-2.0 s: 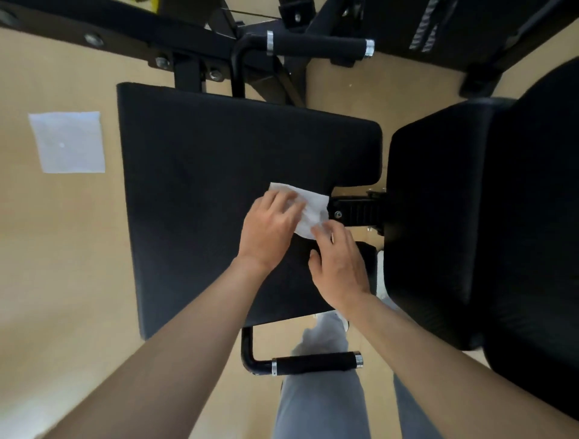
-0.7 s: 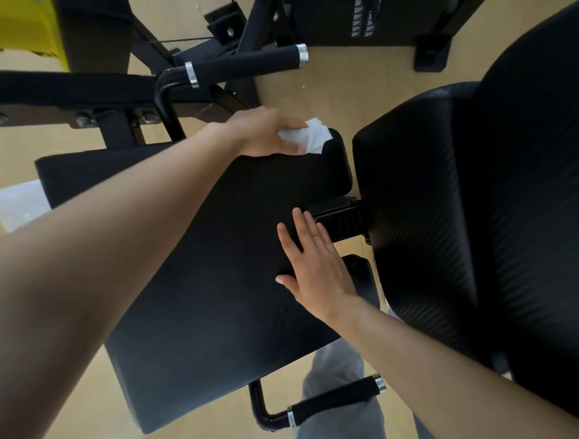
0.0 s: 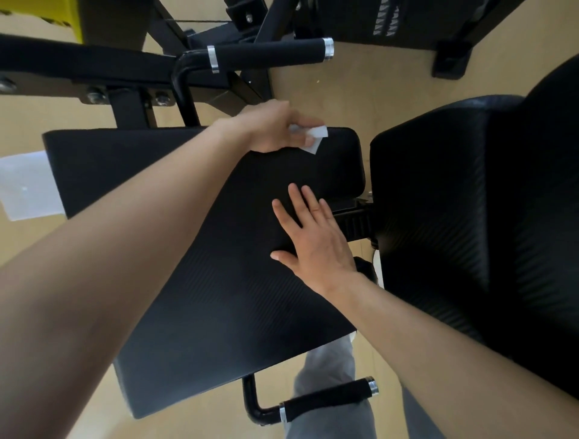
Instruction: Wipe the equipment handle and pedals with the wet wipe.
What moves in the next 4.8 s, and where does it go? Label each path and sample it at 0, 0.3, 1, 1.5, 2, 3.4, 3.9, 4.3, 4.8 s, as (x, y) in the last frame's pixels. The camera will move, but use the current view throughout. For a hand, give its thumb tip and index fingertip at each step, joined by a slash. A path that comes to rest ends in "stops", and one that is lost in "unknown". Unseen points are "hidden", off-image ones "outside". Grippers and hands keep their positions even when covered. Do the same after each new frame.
white wet wipe: (310, 138) (252, 136) (215, 134) (149, 128) (117, 126) (81, 253) (95, 297) (115, 338) (112, 328)
left hand: (311, 134)/(322, 116) (253, 141)/(260, 114) (213, 131)/(204, 120) (144, 124)/(132, 128) (106, 129)/(100, 131) (135, 236)/(73, 255) (161, 282)/(82, 292) (178, 325)/(96, 334) (175, 315)/(95, 323)
right hand: (273, 249)/(278, 197) (273, 248)/(278, 194) (255, 205)/(269, 134) (256, 202)/(269, 132) (255, 202)/(268, 131) (254, 207)/(262, 139) (224, 297)/(189, 235) (224, 295)/(190, 233) (227, 293)/(203, 245)

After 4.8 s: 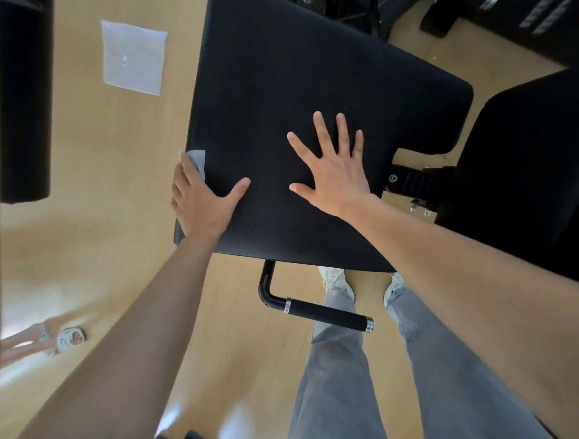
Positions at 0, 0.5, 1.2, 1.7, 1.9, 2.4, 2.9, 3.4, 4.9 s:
white wet wipe: (195, 163) (193, 193) (225, 253) (234, 259) (267, 262) (288, 265) (284, 266) (310, 260) (322, 266)
left hand: (245, 178)/(182, 155) (245, 207)/(180, 185) (198, 243)/(211, 250) (191, 242)/(227, 240) (225, 243)/(266, 244) (248, 243)/(288, 248) (248, 243)/(286, 246) (271, 248)/(307, 260) (270, 244)/(299, 255)
right hand: (292, 182)/(296, 129) (299, 199)/(302, 152) (301, 198)/(303, 153) (301, 199)/(303, 154) (302, 199)/(303, 154) (308, 203)/(306, 161) (312, 208)/(312, 168) (313, 284)/(313, 287) (325, 268)/(319, 260)

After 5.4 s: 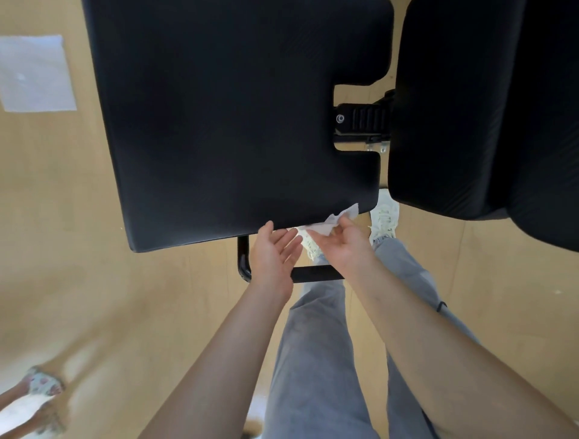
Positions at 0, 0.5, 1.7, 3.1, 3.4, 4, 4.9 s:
white wet wipe: (331, 223) (370, 205) (296, 92) (361, 38) (347, 70) (322, 135) (343, 127)
left hand: (275, 225)/(290, 231) (291, 212)/(276, 184) (279, 195)/(238, 152) (300, 135)/(246, 70) stops
right hand: (333, 213)/(326, 217) (355, 194)/(359, 207) (276, 132)/(281, 78) (335, 26)/(394, 26) (325, 66)/(378, 69) (314, 149)/(333, 125) (319, 183)/(322, 140)

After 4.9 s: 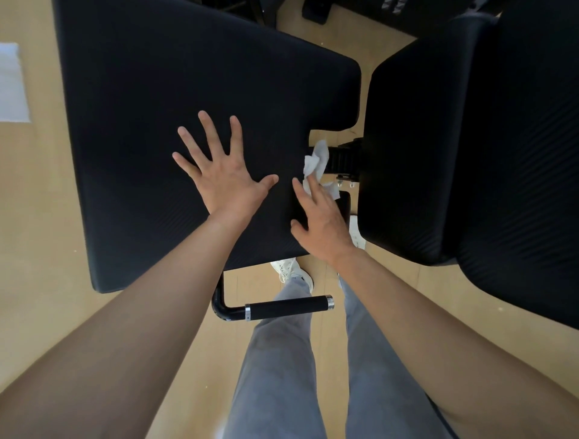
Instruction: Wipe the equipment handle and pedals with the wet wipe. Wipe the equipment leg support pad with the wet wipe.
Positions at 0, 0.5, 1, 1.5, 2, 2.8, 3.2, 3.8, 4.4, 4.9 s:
white wet wipe: (318, 170) (315, 171) (350, 199) (331, 251) (304, 261) (277, 300) (317, 296) outside outside outside
left hand: (275, 174)/(228, 117) (274, 175)/(230, 118) (276, 176)/(231, 119) (264, 192)/(238, 149) (246, 259)/(229, 222) (229, 281)/(227, 236) (237, 283)/(231, 247) outside/(251, 432) outside outside
right hand: (295, 221)/(299, 181) (277, 211)/(292, 164) (291, 225)/(324, 190) (317, 263)/(340, 239) (296, 263)/(295, 259) (285, 314)/(276, 306) (323, 303)/(322, 292) (278, 422)/(261, 430) outside outside

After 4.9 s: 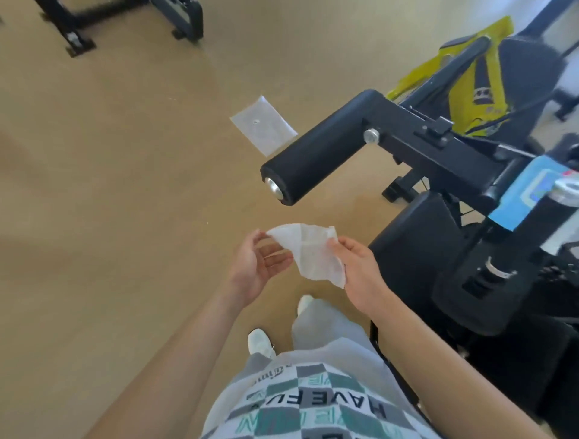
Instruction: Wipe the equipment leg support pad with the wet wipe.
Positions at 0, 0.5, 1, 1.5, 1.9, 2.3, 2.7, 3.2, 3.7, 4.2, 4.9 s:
white wet wipe: (313, 251) (309, 176) (311, 155) (299, 137) (301, 153) (308, 153) (322, 138) (294, 156) (319, 150) (339, 130) (317, 146)
left hand: (261, 229)/(279, 238) (289, 168)/(289, 156) (305, 145)/(309, 146) (297, 131)/(298, 135) (296, 148)/(295, 146) (315, 134)/(319, 131) (345, 107)/(364, 109) (332, 100)/(357, 106) (345, 97)/(358, 105) (360, 93)/(376, 104) (363, 94)/(377, 105)
right hand: (331, 241)/(321, 246) (317, 170)/(326, 162) (317, 143)/(314, 147) (303, 140)/(311, 137) (308, 159)/(318, 155) (286, 148)/(311, 149) (309, 122)/(332, 134) (281, 147)/(301, 156) (310, 144)/(324, 156) (331, 124)/(346, 133) (315, 137)/(322, 155)

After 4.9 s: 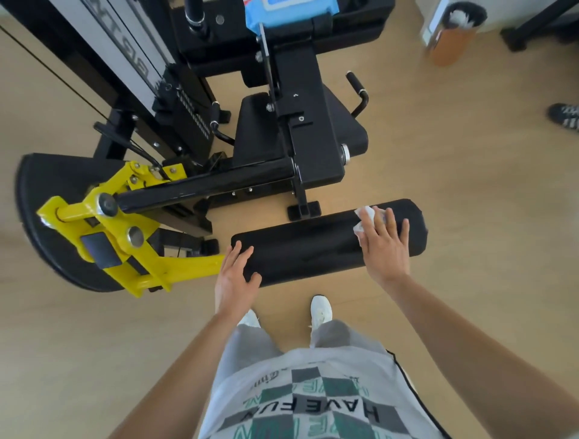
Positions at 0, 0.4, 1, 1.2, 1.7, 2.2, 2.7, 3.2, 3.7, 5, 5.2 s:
white wet wipe: (366, 222) (283, 243) (299, 239) (344, 233) (382, 219) (374, 224) (393, 223) (309, 239) (252, 263) (284, 236) (244, 246)
left hand: (253, 273)/(249, 247) (243, 282)/(230, 252) (245, 275)/(232, 252) (249, 264)/(231, 250) (247, 264)/(231, 250) (248, 265)/(231, 250) (257, 260)/(236, 240) (257, 268)/(236, 244) (236, 296)/(239, 265) (256, 277)/(232, 253) (253, 282)/(238, 255)
right hand: (365, 230)/(363, 212) (294, 265)/(277, 232) (298, 255)/(296, 227) (341, 243)/(341, 220) (381, 230)/(377, 215) (374, 231)/(370, 224) (393, 235)/(387, 228) (314, 253)/(305, 246) (263, 278)/(252, 277) (294, 259)/(284, 248) (259, 277)/(245, 261)

